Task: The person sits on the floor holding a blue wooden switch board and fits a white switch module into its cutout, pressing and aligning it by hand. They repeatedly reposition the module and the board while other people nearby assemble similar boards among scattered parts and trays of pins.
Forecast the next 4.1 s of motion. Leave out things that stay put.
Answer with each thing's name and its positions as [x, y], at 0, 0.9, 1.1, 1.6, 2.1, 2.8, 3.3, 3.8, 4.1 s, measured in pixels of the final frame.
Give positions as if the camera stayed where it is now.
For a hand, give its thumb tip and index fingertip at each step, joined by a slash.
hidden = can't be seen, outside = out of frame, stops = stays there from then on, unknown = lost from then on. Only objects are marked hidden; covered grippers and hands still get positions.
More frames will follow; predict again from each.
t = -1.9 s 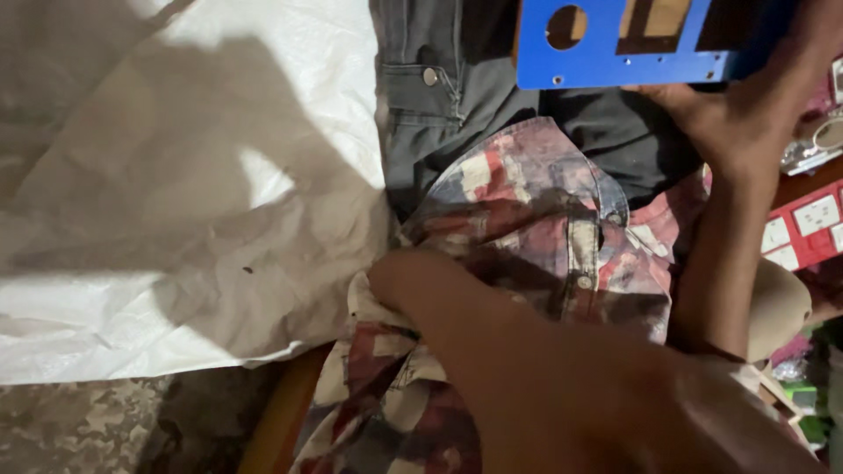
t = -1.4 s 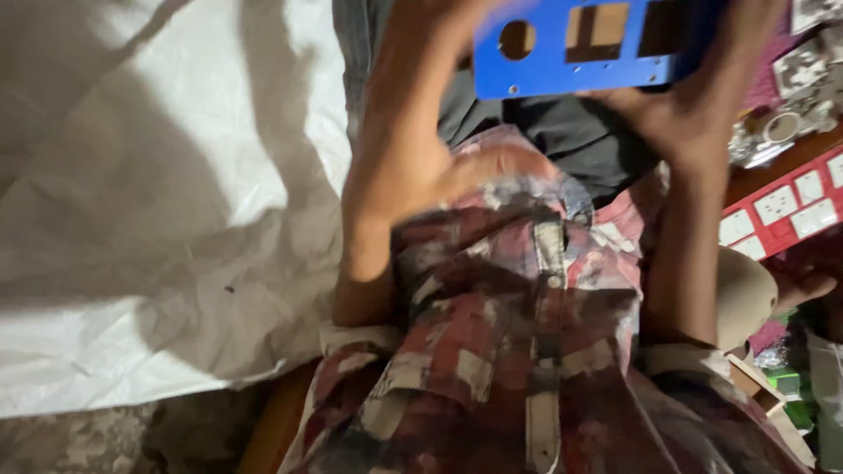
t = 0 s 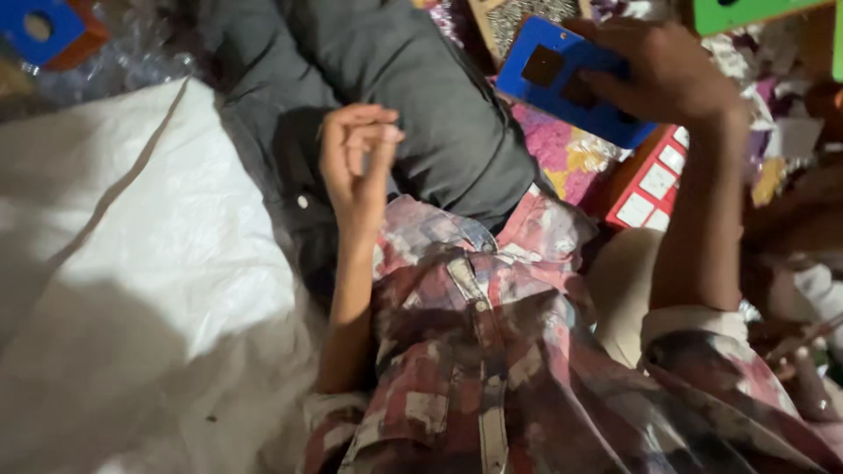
blue switch board faceplate: [582, 84] [581, 71] [551, 104] [405, 75] [408, 61] [438, 69] [428, 58] [413, 70] [424, 71]
left hand: [388, 128]/[375, 112] [384, 111]/[382, 101] [486, 133]/[476, 91] [313, 93]/[358, 62] [326, 91]/[364, 54] [357, 95]/[390, 54] [389, 98]/[384, 56] [378, 99]/[355, 72] [377, 102]/[370, 74]
right hand: [587, 82]/[566, 22] [581, 74]/[587, 42] [566, 102]/[554, 49] [626, 22]/outside outside [409, 86]/[401, 65] [401, 120]/[393, 79] [549, 10]/outside [540, 10]/[541, 12]

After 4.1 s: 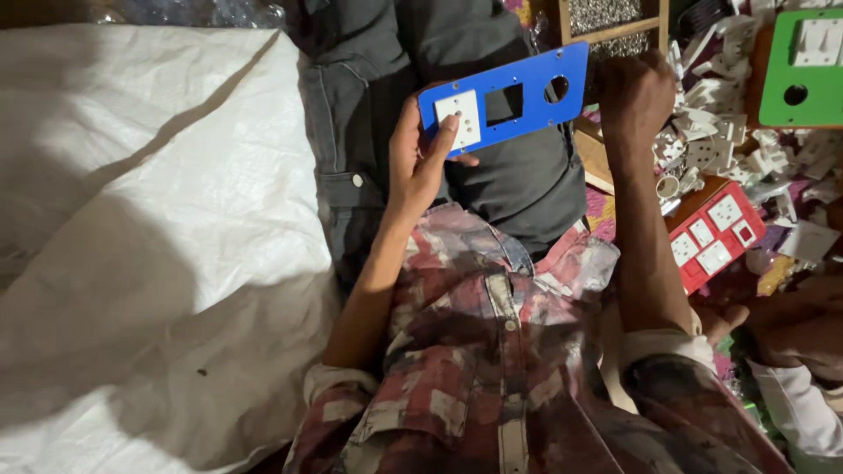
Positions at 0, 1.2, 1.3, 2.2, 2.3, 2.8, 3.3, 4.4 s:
blue switch board faceplate: [503, 101] [475, 93] [451, 92] [429, 67] [426, 71] [469, 78] [493, 81] [496, 91]
white socket module: [457, 121] [432, 108] [411, 108] [394, 81] [390, 84] [429, 101] [453, 106] [461, 116]
left hand: [452, 119]/[451, 91] [421, 108]/[419, 93] [408, 106]/[402, 92] [406, 87]/[397, 77] [403, 88]/[392, 79] [418, 95]/[415, 79] [447, 107]/[442, 76] [455, 116]/[451, 78]
right hand: [609, 67]/[609, 69] [580, 72]/[593, 70] [591, 56]/[609, 56] [488, 92]/[497, 73] [475, 98]/[483, 75] [463, 105]/[456, 97] [472, 110]/[468, 103] [468, 103]/[476, 73]

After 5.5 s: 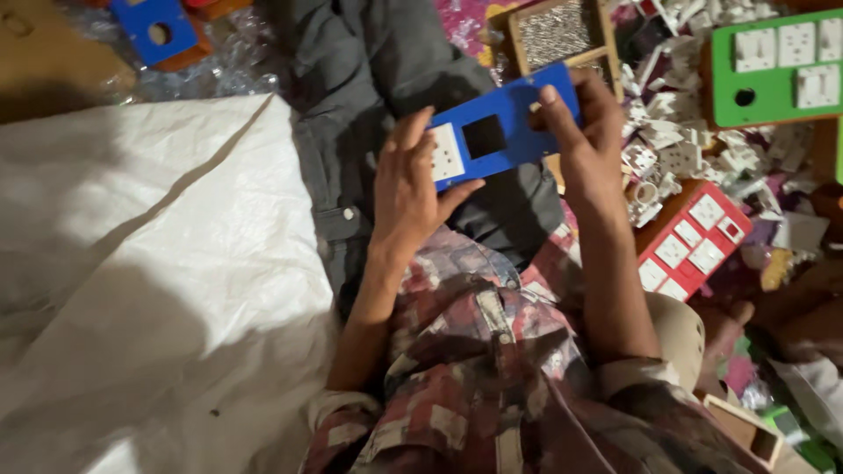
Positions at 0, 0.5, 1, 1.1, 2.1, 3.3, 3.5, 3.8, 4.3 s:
blue switch board faceplate: [490, 132] [360, 84] [358, 84] [359, 86] [356, 79] [358, 85] stops
white socket module: [444, 151] [393, 137] [393, 135] [392, 134] [388, 124] [391, 132] stops
left hand: [477, 180]/[428, 131] [347, 144]/[396, 110] [345, 138]/[394, 105] [345, 137]/[393, 104] [346, 129]/[378, 91] [343, 135]/[386, 111] stops
right hand: [551, 85]/[542, 89] [566, 57]/[571, 36] [541, 39]/[550, 44] [540, 38]/[551, 43] [402, 92]/[401, 79] [419, 126]/[415, 117] stops

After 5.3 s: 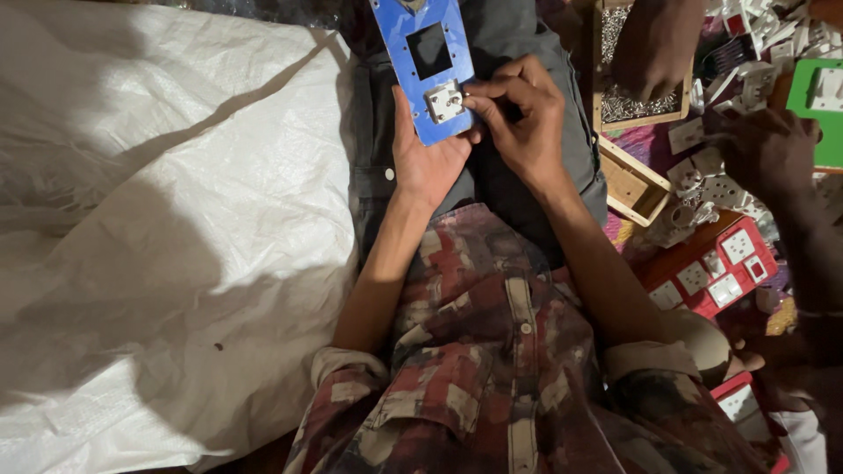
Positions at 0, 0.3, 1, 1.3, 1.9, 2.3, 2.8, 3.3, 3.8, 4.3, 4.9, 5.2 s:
blue switch board faceplate: [425, 46] [425, 46] [425, 49] [427, 48] [426, 46] [428, 45] [427, 44] [397, 36] [394, 38] [401, 39] stops
white socket module: [445, 101] [443, 101] [442, 103] [445, 102] [445, 100] [446, 103] [446, 103] [419, 102] [413, 98] [422, 100] stops
left hand: [392, 91]/[448, 83] [391, 92]/[449, 82] [391, 90]/[444, 77] [393, 91]/[446, 77] [393, 91]/[449, 81] [396, 91]/[449, 81] [397, 93]/[449, 86] [372, 88]/[427, 64] [368, 83]/[410, 53] [374, 85]/[416, 60] stops
right hand: [468, 99]/[473, 84] [463, 105]/[478, 93] [460, 124]/[475, 93] [461, 119]/[472, 93] [465, 107]/[470, 85] [468, 106]/[470, 88] [468, 108]/[474, 94] [457, 108]/[465, 98] [453, 122]/[456, 90] [463, 101]/[464, 86] stops

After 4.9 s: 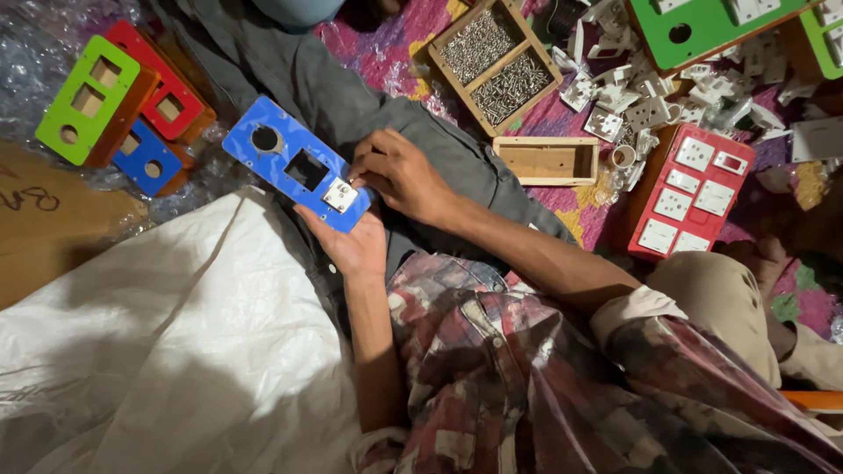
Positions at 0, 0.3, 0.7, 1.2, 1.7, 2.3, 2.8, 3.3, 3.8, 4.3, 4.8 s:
blue switch board faceplate: [296, 163] [297, 164] [302, 163] [307, 162] [308, 160] [314, 155] [317, 154] stops
white socket module: [340, 195] [340, 196] [344, 194] [351, 193] [351, 190] [355, 187] [357, 186] [357, 186] [364, 185] stops
left hand: [297, 209]/[320, 173] [297, 208]/[319, 172] [302, 208]/[325, 174] [307, 205]/[327, 172] [308, 203]/[333, 163] [314, 199]/[343, 160] [317, 200]/[337, 163] stops
right hand: [359, 183]/[353, 175] [354, 183]/[348, 180] [358, 186]/[349, 177] [362, 177]/[360, 169] [384, 164]/[385, 158] [379, 179]/[377, 172] [373, 179]/[367, 168] stops

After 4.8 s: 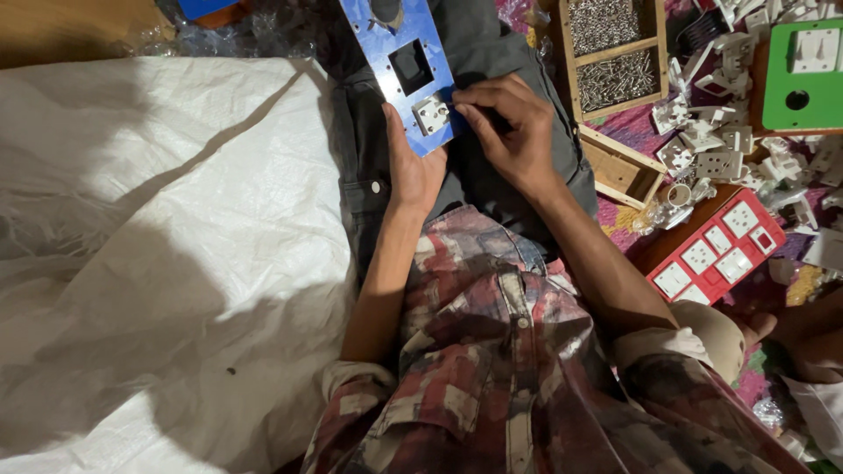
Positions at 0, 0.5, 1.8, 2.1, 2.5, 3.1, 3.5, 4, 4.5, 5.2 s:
left hand: [385, 110]/[418, 81] [386, 111]/[421, 83] [378, 108]/[414, 89] [380, 109]/[416, 85] [384, 112]/[417, 80] [373, 107]/[416, 89] stops
right hand: [462, 108]/[461, 95] [456, 111]/[456, 97] [445, 117]/[456, 96] [450, 114]/[456, 98] [457, 112]/[455, 98] [443, 134]/[451, 100] [443, 134]/[448, 98] [447, 131]/[449, 101] [445, 117]/[455, 101] [452, 117]/[449, 91]

